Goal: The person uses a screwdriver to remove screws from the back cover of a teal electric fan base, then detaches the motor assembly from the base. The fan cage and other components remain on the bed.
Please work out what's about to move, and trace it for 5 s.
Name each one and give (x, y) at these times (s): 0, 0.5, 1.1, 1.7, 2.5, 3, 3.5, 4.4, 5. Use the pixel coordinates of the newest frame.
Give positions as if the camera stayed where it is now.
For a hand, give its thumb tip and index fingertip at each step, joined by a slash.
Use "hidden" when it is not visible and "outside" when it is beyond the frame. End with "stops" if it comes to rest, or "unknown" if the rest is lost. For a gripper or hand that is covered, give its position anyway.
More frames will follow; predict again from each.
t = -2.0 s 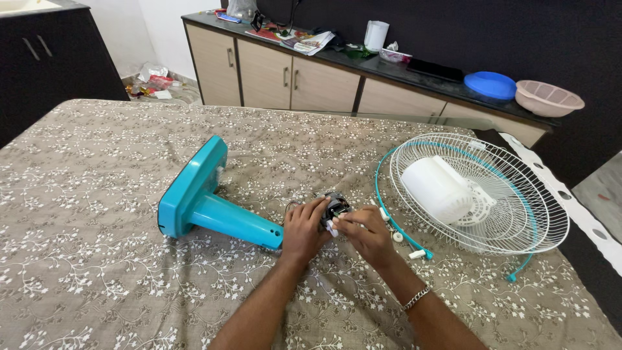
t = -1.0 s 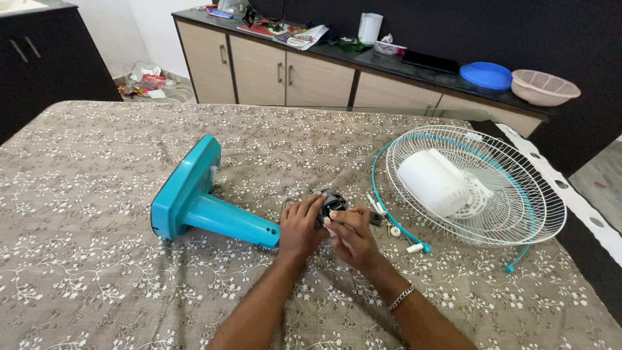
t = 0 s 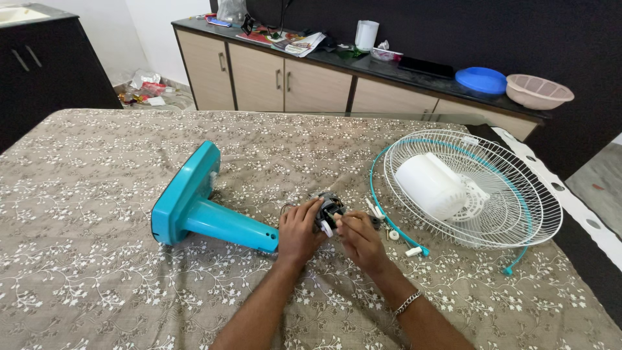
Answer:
green-handled screwdriver: (341, 223) (337, 222) (337, 222) (337, 221) (338, 220) (335, 221) (338, 224) (333, 222) (346, 242)
right hand: (338, 233)/(336, 225) (333, 235)/(332, 230) (340, 233)/(339, 221) (335, 235)/(332, 230) (336, 234)/(334, 229) (337, 234)/(331, 228) (336, 233)/(337, 222) (332, 237)/(332, 235) (337, 247)/(345, 240)

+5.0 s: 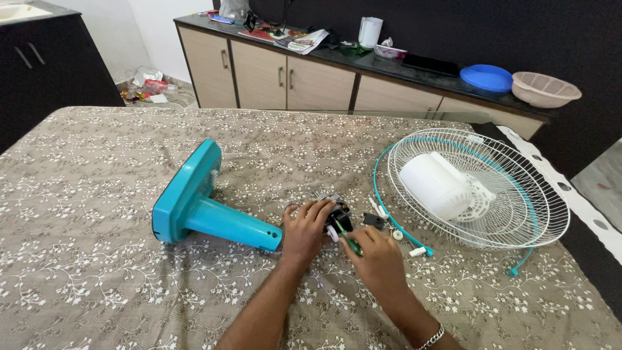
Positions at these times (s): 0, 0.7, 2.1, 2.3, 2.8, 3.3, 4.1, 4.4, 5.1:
green-handled screwdriver: (350, 240) (350, 242) (347, 247) (353, 243) (358, 243) (363, 243) hidden hidden hidden
white plastic fan neck bracket: hidden hidden (289, 236) (289, 236) (289, 236) (294, 233) (302, 229) (303, 231) (313, 238)
left hand: (332, 240)/(331, 202) (328, 224)/(337, 203) (325, 226)/(334, 205) (326, 225)/(333, 204) (324, 224)/(334, 203) (321, 238)/(333, 209) (312, 246)/(301, 212) (313, 243)/(299, 211) (320, 258)/(306, 215)
right hand: (341, 245)/(349, 238) (348, 243)/(354, 252) (350, 240)/(345, 254) (353, 235)/(349, 247) (378, 226)/(378, 225) (369, 220)/(375, 220) (325, 244)/(343, 201) (331, 252)/(343, 204) (344, 242)/(345, 213)

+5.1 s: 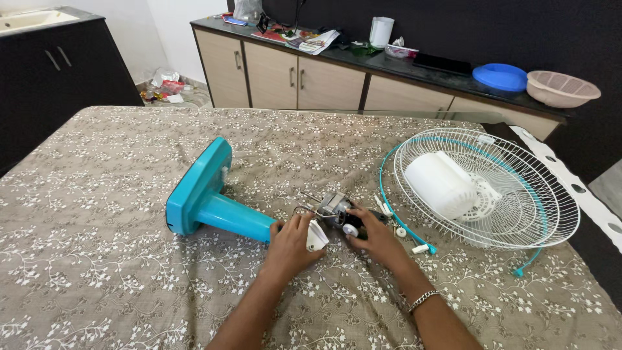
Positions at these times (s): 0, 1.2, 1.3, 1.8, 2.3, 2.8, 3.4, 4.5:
metal and black fan motor assembly: (341, 212) (334, 206) (335, 205) (335, 199) (331, 206) (330, 209) (333, 212) (336, 204)
white plastic fan neck bracket: (316, 235) (315, 234) (312, 231) (309, 215) (308, 225) (305, 230) (302, 228) hidden
left hand: (323, 255)/(310, 213) (300, 231)/(293, 219) (298, 231)/(295, 222) (316, 228)/(318, 221) (331, 230)/(329, 226) (327, 227)/(329, 229) (330, 225)/(333, 230) (332, 226)/(336, 220)
right hand: (348, 240)/(349, 212) (327, 224)/(336, 188) (330, 222)/(340, 186) (323, 211)/(339, 182) (321, 221)/(338, 190) (336, 211)/(348, 202) (344, 240)/(349, 214) (353, 220)/(354, 213)

